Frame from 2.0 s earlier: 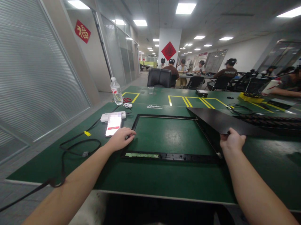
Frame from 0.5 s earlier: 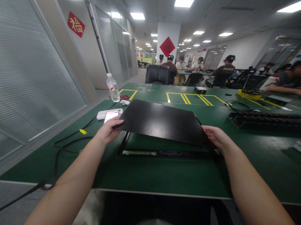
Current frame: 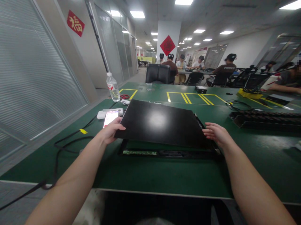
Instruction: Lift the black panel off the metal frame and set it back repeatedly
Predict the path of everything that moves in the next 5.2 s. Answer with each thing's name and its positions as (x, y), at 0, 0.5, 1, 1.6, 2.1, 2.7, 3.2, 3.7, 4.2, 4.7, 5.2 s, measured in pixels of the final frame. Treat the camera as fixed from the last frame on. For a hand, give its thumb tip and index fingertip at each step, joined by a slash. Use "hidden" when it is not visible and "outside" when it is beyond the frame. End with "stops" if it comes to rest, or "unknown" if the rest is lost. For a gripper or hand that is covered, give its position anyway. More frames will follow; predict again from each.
flat black panel: (161, 122) (163, 125) (163, 126) (166, 127) stops
left hand: (125, 129)/(124, 121) (129, 129)/(129, 121) (131, 131)/(134, 119) (134, 134)/(137, 120) (136, 133)/(135, 121) (138, 133)/(136, 122) (138, 133)/(136, 122) (139, 133)/(137, 123) (139, 133)/(136, 123) (136, 130)/(137, 122) (135, 129)/(137, 121)
right hand: (205, 128)/(204, 124) (206, 128)/(212, 119) (207, 125)/(210, 121) (213, 122)/(210, 122) (214, 122)/(210, 122) (213, 122)/(208, 125) (211, 123)/(207, 126) (208, 126)/(206, 129) (207, 129)/(206, 131) stops

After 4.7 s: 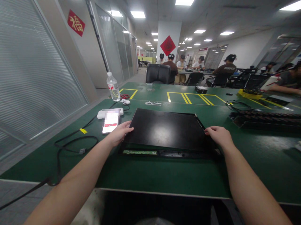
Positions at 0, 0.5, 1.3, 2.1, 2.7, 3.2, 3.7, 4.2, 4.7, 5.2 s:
left hand: (136, 130)/(137, 122) (135, 129)/(137, 121) (135, 127)/(134, 121) (135, 131)/(134, 127) (135, 132)/(134, 128) (135, 133)/(134, 129) (135, 133)/(133, 129) (137, 136)/(137, 127) (138, 148)/(142, 140) (138, 149)/(142, 138)

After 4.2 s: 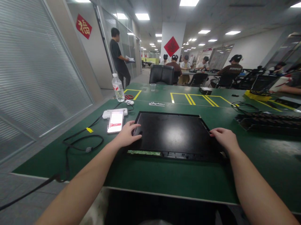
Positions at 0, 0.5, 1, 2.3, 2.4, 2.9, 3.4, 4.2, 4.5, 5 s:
left hand: (141, 136)/(141, 127) (143, 148)/(146, 141) (142, 149)/(147, 138) (134, 131)/(131, 131) (134, 131)/(130, 133) (132, 130)/(130, 135) (133, 126)/(128, 129) (134, 123)/(130, 123) (134, 123)/(131, 123) (136, 124)/(131, 120)

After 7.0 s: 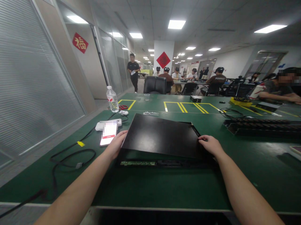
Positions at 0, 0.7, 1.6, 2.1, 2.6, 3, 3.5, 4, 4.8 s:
flat black panel: (162, 135) (162, 135) (163, 135) (165, 134) (165, 131) (168, 128) (184, 126) (198, 127) (222, 127)
left hand: (131, 133)/(131, 132) (131, 133)/(132, 132) (133, 136)/(134, 127) (133, 136)/(134, 125) (129, 134)/(130, 123) (125, 131)/(129, 124) (129, 131)/(133, 131) (137, 143)/(137, 137) (138, 147)/(138, 139)
right hand: (200, 141)/(198, 140) (200, 141)/(198, 140) (200, 140)/(199, 137) (201, 136)/(199, 138) (201, 135)/(201, 134) (209, 131)/(202, 130) (219, 131)/(217, 130) unknown

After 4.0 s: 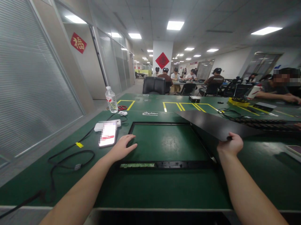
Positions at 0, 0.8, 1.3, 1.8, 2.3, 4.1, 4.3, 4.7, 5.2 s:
flat black panel: (197, 127) (221, 127) (218, 127) (218, 127) (217, 126) (178, 126) (169, 130) (156, 132) (156, 133)
left hand: (137, 144)/(137, 138) (138, 148)/(138, 140) (138, 149)/(138, 141) (138, 149)/(138, 141) (138, 147)/(138, 140) (125, 132)/(128, 130) (122, 131)/(127, 129) (114, 130)/(116, 126) (117, 132)/(119, 126)

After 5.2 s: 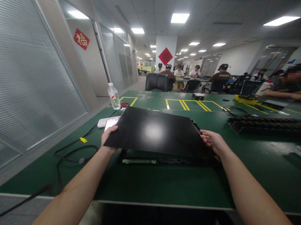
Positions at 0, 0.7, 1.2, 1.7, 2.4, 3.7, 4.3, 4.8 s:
flat black panel: (158, 130) (159, 132) (163, 134) stops
left hand: (119, 128)/(121, 122) (124, 129)/(127, 125) (132, 132)/(135, 127) (134, 133)/(137, 129) (135, 132)/(136, 129) (135, 133)/(129, 125) (134, 134)/(132, 127) (135, 135)/(133, 127)
right hand: (201, 133)/(201, 131) (204, 133)/(204, 132) (208, 133)/(206, 132) (207, 134)/(206, 134) (206, 136)/(205, 136) stops

